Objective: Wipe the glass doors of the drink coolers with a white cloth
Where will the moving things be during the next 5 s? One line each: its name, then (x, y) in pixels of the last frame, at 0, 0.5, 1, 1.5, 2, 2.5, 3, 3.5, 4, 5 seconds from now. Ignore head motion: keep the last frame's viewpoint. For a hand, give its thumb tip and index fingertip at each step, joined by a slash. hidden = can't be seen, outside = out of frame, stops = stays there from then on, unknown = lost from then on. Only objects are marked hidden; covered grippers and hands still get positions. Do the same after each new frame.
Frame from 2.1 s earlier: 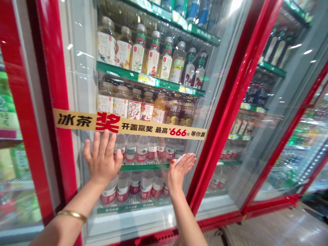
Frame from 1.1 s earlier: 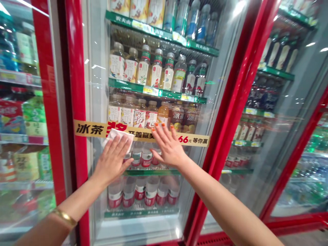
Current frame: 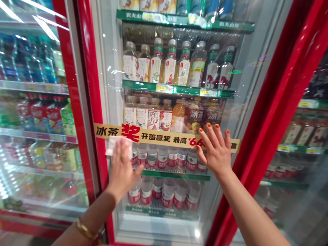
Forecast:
white cloth: (118, 148) (140, 145) (136, 134) (129, 102) (163, 103) (193, 132) (210, 122) (185, 122) (117, 151) (122, 142)
left hand: (140, 168)/(125, 147) (153, 167)/(152, 139) (147, 157)/(147, 133) (148, 129)/(144, 103) (171, 135)/(171, 106) (186, 158)/(205, 129) (201, 147)/(221, 130) (178, 146)/(190, 131) (136, 166)/(131, 148) (145, 152)/(128, 137)
right hand: (197, 145)/(200, 130) (197, 144)/(200, 130) (196, 144)/(199, 130) (196, 144)/(200, 130) (193, 145)/(201, 128) (197, 143)/(220, 127) (199, 149)/(229, 135) (202, 145)/(216, 130) (199, 143)/(208, 128) (200, 144)/(209, 127)

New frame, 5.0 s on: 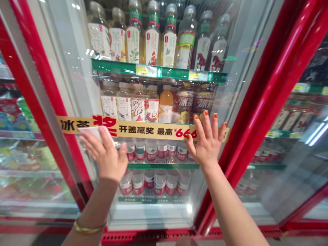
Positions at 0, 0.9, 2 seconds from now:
white cloth: (96, 139) (159, 180) (163, 138)
left hand: (127, 148)/(103, 133) (173, 199)/(175, 181) (161, 164)/(156, 144)
right hand: (188, 135)/(196, 117) (188, 135)/(195, 117) (149, 178)/(157, 147)

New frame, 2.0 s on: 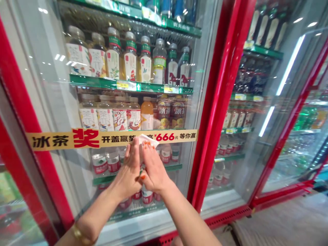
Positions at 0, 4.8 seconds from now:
white cloth: (146, 143) (175, 139)
right hand: (135, 180)/(140, 151) (173, 143)/(178, 130)

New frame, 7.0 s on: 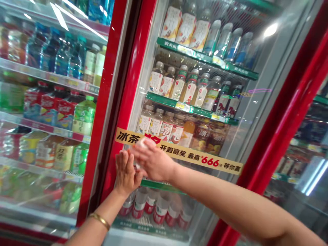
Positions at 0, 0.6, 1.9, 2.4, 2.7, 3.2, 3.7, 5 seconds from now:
white cloth: (142, 149) (164, 123) (208, 206) (214, 178) (221, 171) (220, 170) (205, 159) (145, 145)
left hand: (141, 170)/(132, 156) (142, 169)/(142, 156) (145, 166)/(145, 152) (145, 165)/(147, 152) (145, 165)/(147, 152) (146, 164)/(148, 152) (145, 164)/(147, 152) (148, 164)/(134, 149)
right hand: (143, 162)/(136, 147) (149, 145)/(147, 127) (190, 208)/(205, 201) (195, 181)/(212, 173) (197, 172)/(216, 165) (194, 168)/(214, 160) (185, 161)/(203, 152) (151, 155)/(144, 143)

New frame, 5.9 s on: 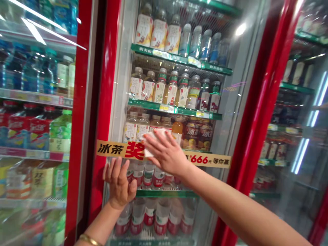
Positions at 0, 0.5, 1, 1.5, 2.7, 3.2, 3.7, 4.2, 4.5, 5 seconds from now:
white cloth: (155, 141) (185, 135) (194, 114) (223, 138) (193, 178) (192, 196) (200, 195) (158, 191) (114, 183) (122, 189)
left hand: (133, 178)/(126, 163) (137, 174)/(134, 160) (144, 168)/(144, 155) (143, 169)/(143, 156) (141, 174)/(141, 158) (141, 172)/(142, 158) (141, 172)/(143, 158) (133, 181)/(131, 164) (111, 213)/(87, 200) (114, 205)/(107, 187)
right hand: (153, 150)/(148, 133) (176, 145)/(181, 127) (175, 125)/(180, 108) (203, 140)/(216, 126) (185, 185)/(198, 173) (182, 201)/(187, 188) (186, 200)/(197, 190) (154, 198)/(148, 181) (118, 197)/(107, 184) (126, 200)/(112, 187)

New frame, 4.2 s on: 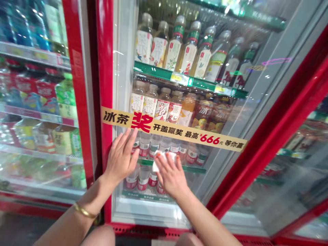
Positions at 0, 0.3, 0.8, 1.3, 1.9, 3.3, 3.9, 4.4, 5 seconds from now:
white cloth: (163, 161) (121, 150) (129, 156) (162, 172) (190, 186) (194, 153) (217, 135) (143, 122) (176, 158)
left hand: (138, 150)/(136, 134) (120, 173)/(96, 161) (121, 167)/(113, 152) (151, 161)/(148, 149) (151, 162)/(148, 149) (150, 160)/(149, 150) (150, 160)/(149, 151) (148, 161)/(147, 150) (146, 172)/(148, 156)
right hand: (158, 166)/(153, 152) (125, 162)/(115, 150) (133, 165)/(120, 153) (163, 180)/(168, 168) (176, 188)/(187, 180) (190, 159)/(194, 146) (197, 137)/(216, 126) (138, 136)/(134, 118) (172, 168)/(176, 153)

